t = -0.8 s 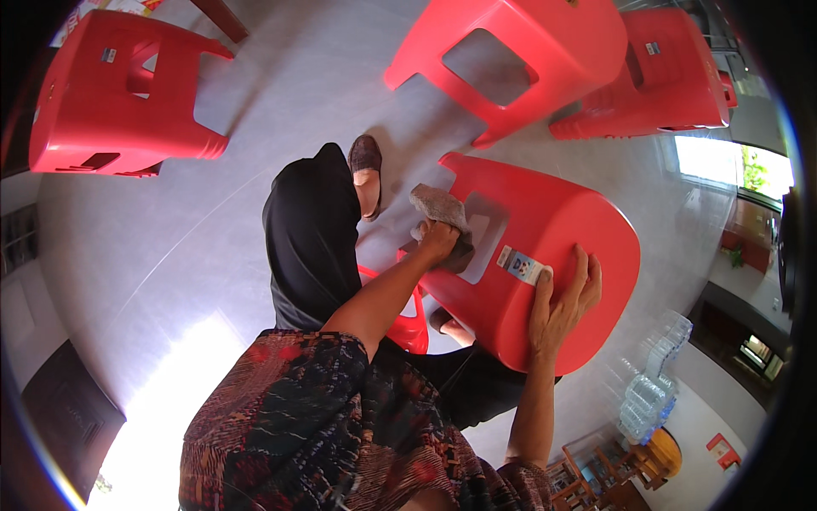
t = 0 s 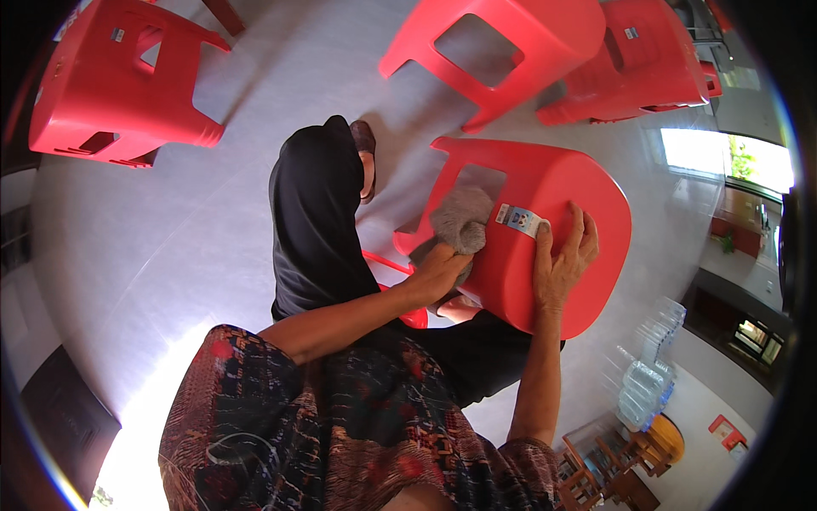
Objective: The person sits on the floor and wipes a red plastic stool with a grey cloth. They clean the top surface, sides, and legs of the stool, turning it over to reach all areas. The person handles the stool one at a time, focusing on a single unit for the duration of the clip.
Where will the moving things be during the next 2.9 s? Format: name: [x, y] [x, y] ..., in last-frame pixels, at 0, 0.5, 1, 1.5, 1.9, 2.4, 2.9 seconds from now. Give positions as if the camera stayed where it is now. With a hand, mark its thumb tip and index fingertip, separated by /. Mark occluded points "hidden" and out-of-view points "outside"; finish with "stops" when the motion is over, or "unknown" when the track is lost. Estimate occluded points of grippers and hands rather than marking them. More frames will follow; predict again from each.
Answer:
grey cloth: [462, 220] [514, 152] [466, 245] [429, 213] [439, 173] [426, 216] [462, 259]
red plastic stool: [530, 233] [534, 233] [531, 236] [531, 230] [530, 227] [530, 236] [546, 242]
left hand: [470, 254]/[477, 254] [527, 195]/[536, 184] [482, 289]/[488, 259] [464, 229]/[454, 215] [468, 186]/[459, 173] [441, 216]/[434, 210] [475, 259]/[466, 243]

